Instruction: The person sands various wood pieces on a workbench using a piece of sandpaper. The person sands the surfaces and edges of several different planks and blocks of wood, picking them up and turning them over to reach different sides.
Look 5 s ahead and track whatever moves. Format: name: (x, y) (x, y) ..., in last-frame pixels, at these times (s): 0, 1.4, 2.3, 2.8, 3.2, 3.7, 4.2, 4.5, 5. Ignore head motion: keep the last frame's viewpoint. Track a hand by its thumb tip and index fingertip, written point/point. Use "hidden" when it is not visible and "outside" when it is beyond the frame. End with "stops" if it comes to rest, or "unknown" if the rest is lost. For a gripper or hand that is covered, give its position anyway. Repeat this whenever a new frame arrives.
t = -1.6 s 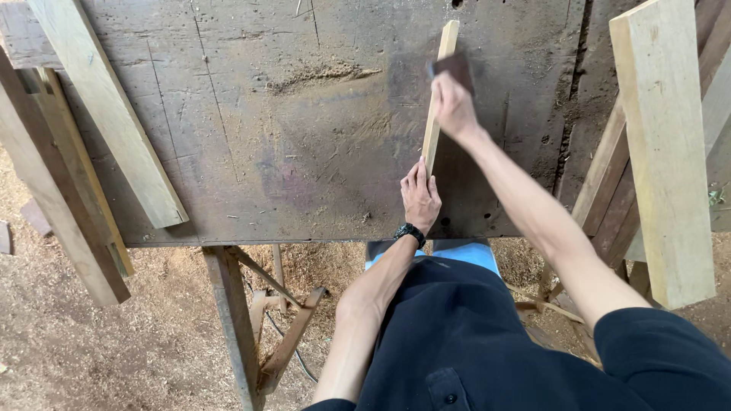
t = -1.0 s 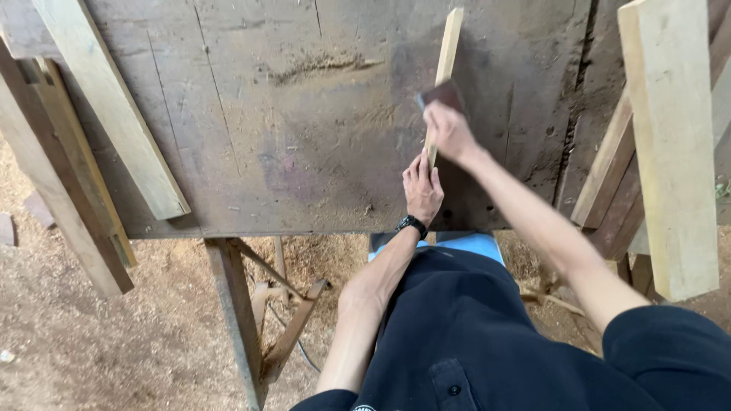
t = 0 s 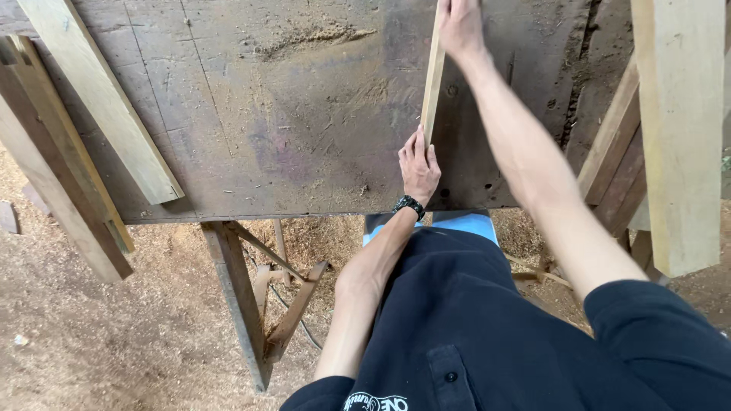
dark sandpaper sheet: hidden hidden (436, 96) (439, 71) (442, 50) (534, 86) (548, 185) (550, 203) (532, 272)
pale yellow wooden plank: (432, 89) (437, 66) (434, 61) (436, 72) (432, 78) (444, 81) (462, 70) (466, 107) (324, 103)
left hand: (431, 147)/(419, 126) (435, 138)/(422, 116) (436, 139)/(422, 114) (436, 136)/(423, 112) (435, 137)/(421, 113) (439, 126)/(432, 109) (460, 147)/(452, 102) (482, 194)/(469, 140) (434, 201)/(380, 128)

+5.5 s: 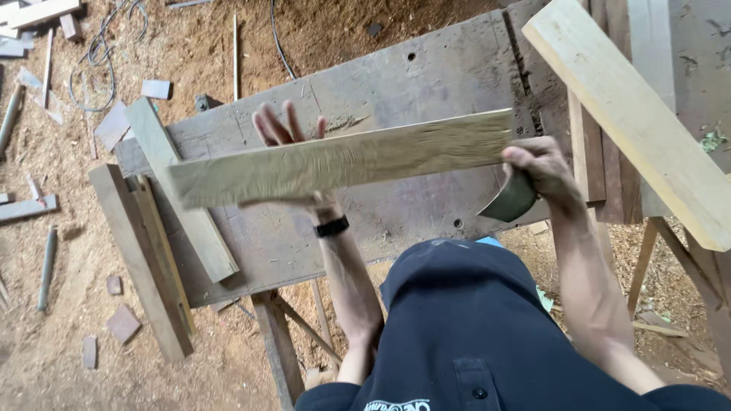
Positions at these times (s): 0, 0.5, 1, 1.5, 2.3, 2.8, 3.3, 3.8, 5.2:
dark sandpaper sheet: (511, 196) (485, 157) (419, 125) (485, 140) (600, 281) (596, 274) (587, 253) (623, 291) hidden
pale yellow wooden plank: (348, 159) (305, 163) (328, 152) (341, 142) (490, 161) (593, 116) (598, 99) (660, 139) (660, 139)
brown wooden beam: (142, 265) (142, 265) (142, 265) (142, 265) (142, 265) (142, 265) (142, 265) (142, 265) (155, 259)
left hand: (236, 206)/(258, 118) (253, 201)/(257, 141) (299, 176)/(301, 127) (289, 161)/(299, 122) (426, 110)/(464, 104) (610, 62)/(600, 69) (604, 93)/(591, 80) (468, 156)/(466, 145) (220, 299)/(192, 304)
right hand: (507, 155)/(505, 171) (495, 128)/(492, 130) (409, 134)/(403, 120) (490, 132)/(488, 128) (595, 240)/(585, 232) (597, 242)/(585, 241) (592, 224)/(576, 222) (623, 255)/(607, 259) (527, 259)/(533, 270)

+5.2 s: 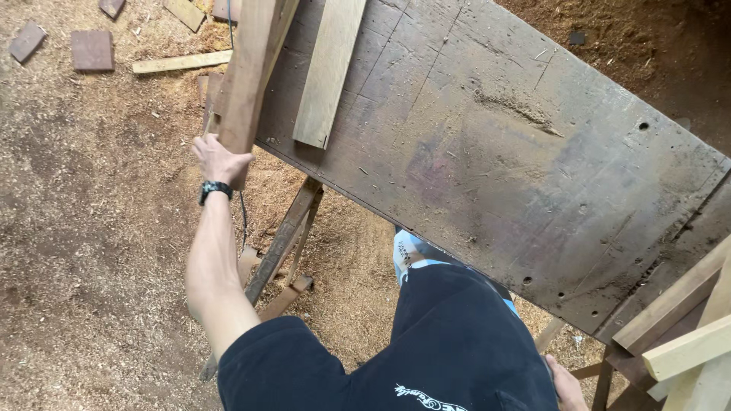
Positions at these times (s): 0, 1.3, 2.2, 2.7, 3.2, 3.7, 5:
dark sandpaper sheet: hidden (537, 347) (583, 352) (559, 281) (578, 315) (592, 341) (578, 252)
brown wooden beam: (249, 69) (595, 303) (727, 344) (658, 289) (622, 263) (605, 254) (611, 259)
left hand: (247, 156)/(212, 136) (454, 304)/(457, 299) (562, 322)/(561, 319) (519, 299)/(547, 312) (502, 288)/(519, 299) (511, 304)/(493, 295) (565, 259)/(560, 236)
right hand: (547, 346)/(537, 354) (553, 326)/(548, 326) (607, 340)/(590, 339) (586, 301)/(579, 299) (672, 239)/(665, 233) (600, 341)/(601, 336) (583, 290)/(612, 284)

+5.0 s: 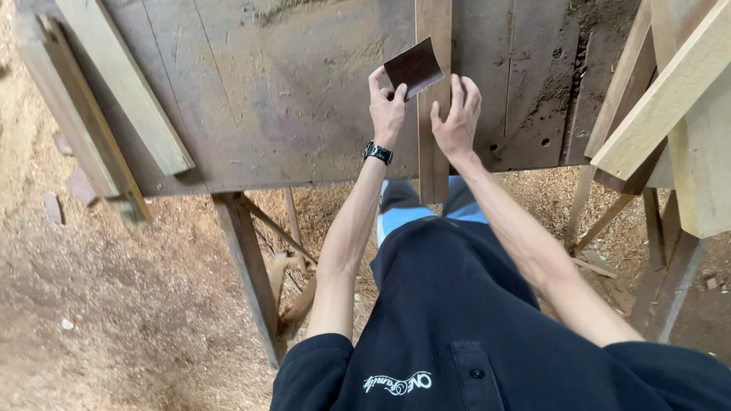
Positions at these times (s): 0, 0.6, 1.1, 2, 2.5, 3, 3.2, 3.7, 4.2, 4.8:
dark sandpaper sheet: (413, 69) (405, 53) (398, 42) (404, 23) outside outside outside outside outside outside
brown wooden beam: (433, 51) (428, 41) (421, 47) (418, 55) (420, 62) stops
left hand: (404, 85)/(385, 66) (417, 76)/(423, 50) (415, 60)/(424, 34) (418, 48)/(418, 19) outside outside outside outside outside outside
right hand: (434, 105)/(450, 78) (421, 111)/(449, 91) (419, 116)/(442, 97) (415, 99)/(437, 83) (415, 104)/(438, 85) (413, 104)/(435, 84) stops

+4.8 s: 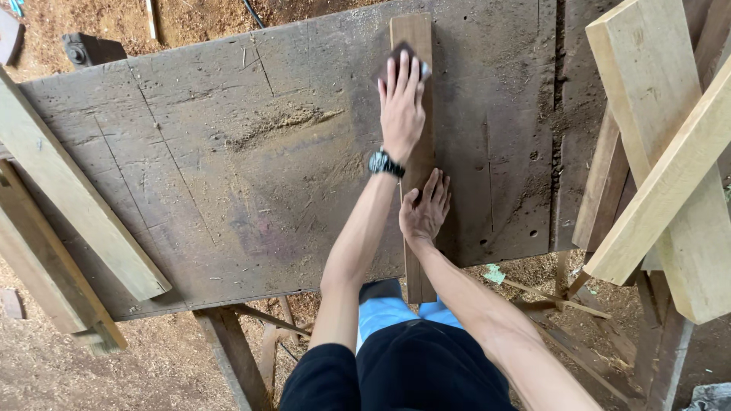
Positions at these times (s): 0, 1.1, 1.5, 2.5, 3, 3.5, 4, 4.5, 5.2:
dark sandpaper sheet: (402, 69) (405, 92) (396, 32) (403, 132) (404, 134) (406, 66) (403, 53) (401, 106) (405, 100)
left hand: (417, 83)/(414, 57) (419, 106)/(416, 79) (415, 50)/(410, 22) (418, 147)/(415, 122) (418, 149)/(414, 123) (420, 89)/(416, 63) (416, 74)/(413, 48) (417, 123)/(414, 98) (416, 114)/(413, 88)
right hand: (416, 190)/(437, 169) (415, 190)/(437, 170) (415, 191)/(436, 171) (401, 193)/(438, 172) (404, 194)/(439, 174) (416, 193)/(438, 174) (414, 194)/(436, 174) stops

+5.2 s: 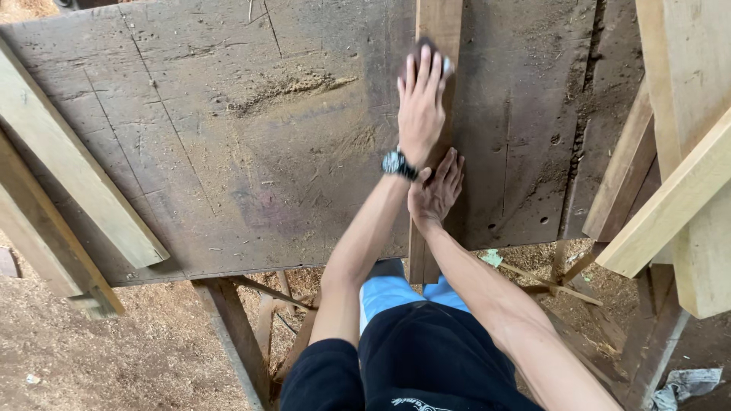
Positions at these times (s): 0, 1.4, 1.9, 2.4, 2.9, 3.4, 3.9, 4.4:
dark sandpaper sheet: (426, 64) (425, 32) (418, 121) (424, 86) (419, 31) (411, 50) (408, 74) (427, 100)
left hand: (437, 80)/(436, 51) (439, 50)/(434, 19) (434, 138)/(433, 111) (430, 112)/(429, 83) (430, 63)/(425, 35) (417, 65)/(411, 42) (407, 86)/(413, 83) (445, 115)/(443, 88)

